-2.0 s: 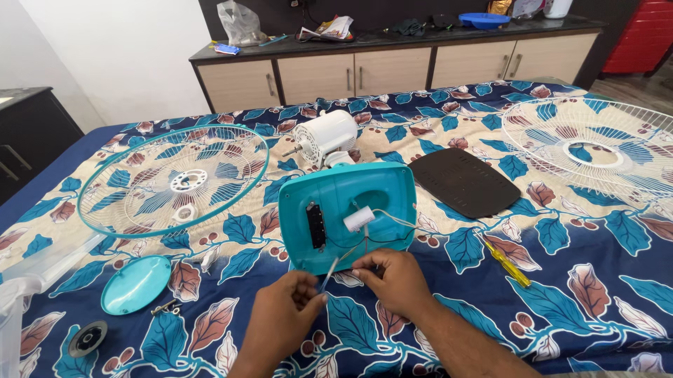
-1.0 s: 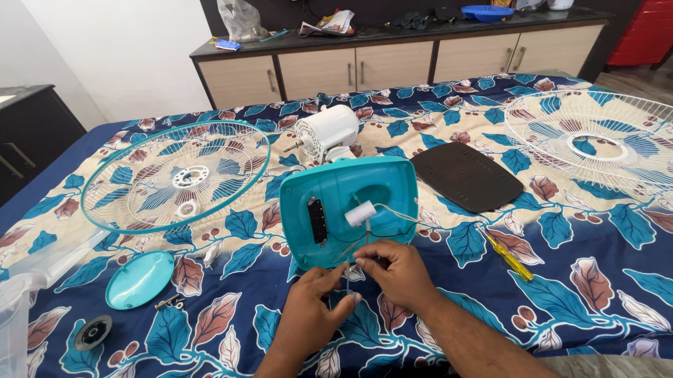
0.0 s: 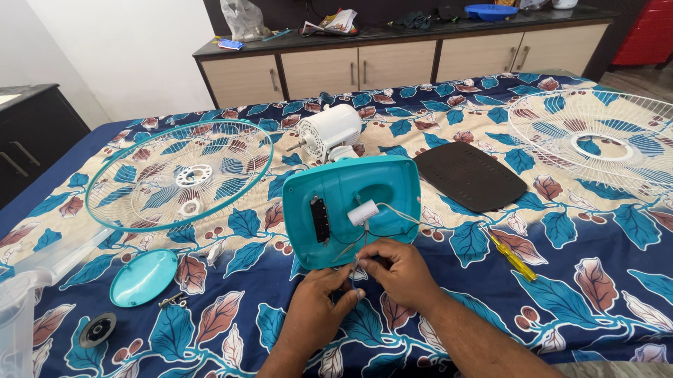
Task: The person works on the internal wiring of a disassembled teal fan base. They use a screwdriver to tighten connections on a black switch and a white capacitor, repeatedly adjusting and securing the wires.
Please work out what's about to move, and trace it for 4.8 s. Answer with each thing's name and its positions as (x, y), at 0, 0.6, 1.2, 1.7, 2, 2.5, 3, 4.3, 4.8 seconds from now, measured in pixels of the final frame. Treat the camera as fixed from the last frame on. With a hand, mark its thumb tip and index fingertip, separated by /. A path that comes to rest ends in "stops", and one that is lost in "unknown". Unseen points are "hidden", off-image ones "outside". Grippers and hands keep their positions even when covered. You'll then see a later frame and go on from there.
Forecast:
small metal scissors: (351, 280) (351, 281) (296, 267) (244, 266) (245, 277) (244, 282) stops
left hand: (363, 296)/(357, 262) (361, 297)/(358, 264) (301, 276)/(297, 251) (229, 290)/(239, 260) (241, 279)/(236, 275) (234, 285)/(228, 274) (354, 270)/(348, 263) (348, 261)/(347, 264) (342, 256)/(344, 261)

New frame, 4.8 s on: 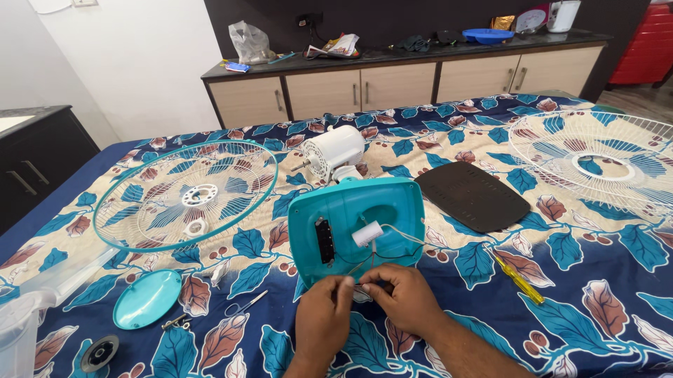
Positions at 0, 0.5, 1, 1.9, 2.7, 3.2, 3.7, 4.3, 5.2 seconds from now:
thin fan wires: (372, 260) (371, 259) (371, 259) (359, 253) (358, 253) (358, 251) hidden hidden hidden
left hand: (348, 279)/(350, 284) (353, 283)/(354, 288) (359, 287)/(355, 288) (336, 276)/(338, 285) (308, 265)/(271, 259) (324, 268)/(301, 246) (331, 268)/(311, 257) (334, 270)/(314, 260) (336, 271)/(316, 259)
right hand: (364, 288)/(363, 283) (364, 288)/(360, 281) (362, 287)/(360, 281) (345, 274)/(347, 270) (341, 260)/(342, 257) (349, 257)/(351, 254) (352, 258)/(354, 256) (355, 257)/(356, 256) (358, 254)/(356, 246)

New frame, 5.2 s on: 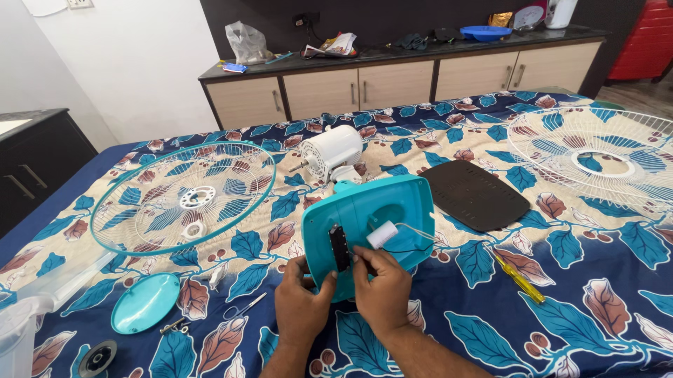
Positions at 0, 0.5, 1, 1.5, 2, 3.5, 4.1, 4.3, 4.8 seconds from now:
thin fan wires: hidden hidden hidden hidden hidden (370, 248) (367, 261) (364, 267) (360, 263)
left hand: (334, 273)/(314, 261) (334, 271)/(316, 260) (335, 272)/(315, 262) (336, 272)/(316, 262) (336, 272)/(316, 263) (342, 273)/(319, 262) (344, 279)/(332, 269) (358, 279)/(352, 270) (352, 275)/(347, 273)
right hand: (357, 256)/(355, 248) (352, 255)/(351, 244) (354, 251)/(351, 242) (354, 250)/(350, 247) (356, 254)/(350, 249) (364, 256)/(362, 250) (367, 275)/(375, 257) (366, 272)/(377, 259) (360, 276)/(360, 265)

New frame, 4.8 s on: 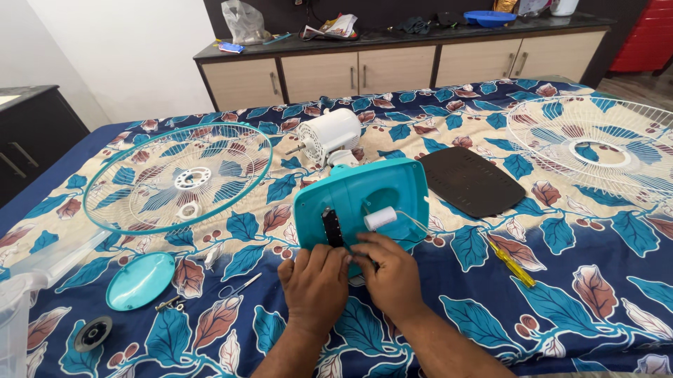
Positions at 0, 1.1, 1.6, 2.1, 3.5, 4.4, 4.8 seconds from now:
thin fan wires: (354, 244) (353, 243) (353, 240) (352, 227) hidden hidden hidden
left hand: (346, 255)/(342, 253) (345, 254)/(341, 252) (343, 253)/(333, 264) (314, 242)/(295, 232) (307, 241)/(294, 230) stops
right hand: (354, 256)/(354, 246) (353, 255)/(352, 246) (352, 250)/(352, 242) (350, 236)/(349, 230) (356, 233)/(364, 206) stops

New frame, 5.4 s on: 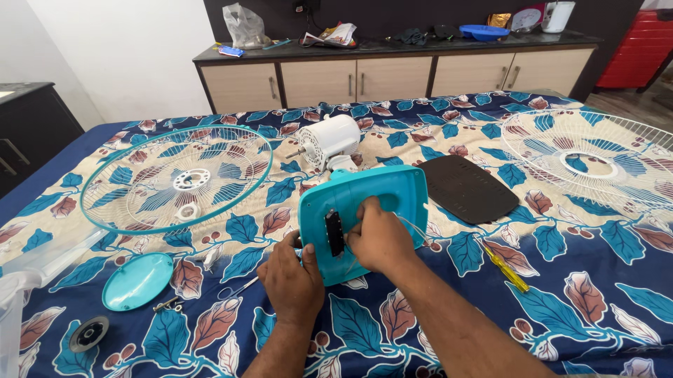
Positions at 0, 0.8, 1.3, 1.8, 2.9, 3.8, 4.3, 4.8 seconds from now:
left hand: (311, 244)/(298, 232) (311, 244)/(298, 234) (311, 244)/(299, 233) (312, 244)/(299, 232) (314, 243)/(301, 232) (319, 246)/(299, 232) (329, 248)/(298, 231) (329, 248)/(300, 230)
right hand: (351, 236)/(363, 215) (346, 236)/(349, 225) (345, 236)/(344, 228) (346, 239)/(346, 233) stops

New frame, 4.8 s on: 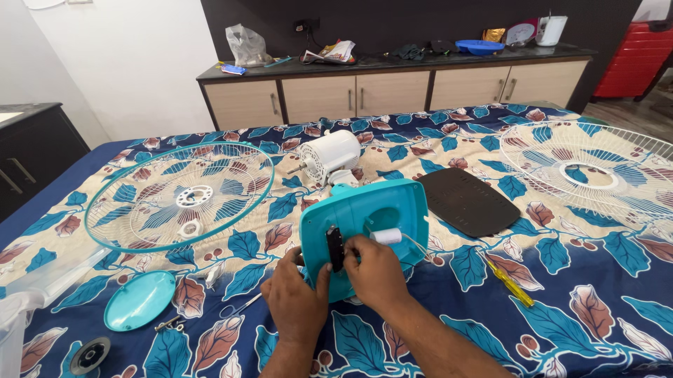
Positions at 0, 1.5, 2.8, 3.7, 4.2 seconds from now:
left hand: (330, 266)/(300, 249) (309, 269)/(291, 258) (351, 293)/(344, 289) (347, 295)/(342, 276) (361, 291)/(355, 281)
right hand: (347, 251)/(346, 250) (429, 240)/(436, 233) (366, 284)/(364, 276) (374, 271)/(377, 266) (364, 284)/(364, 278)

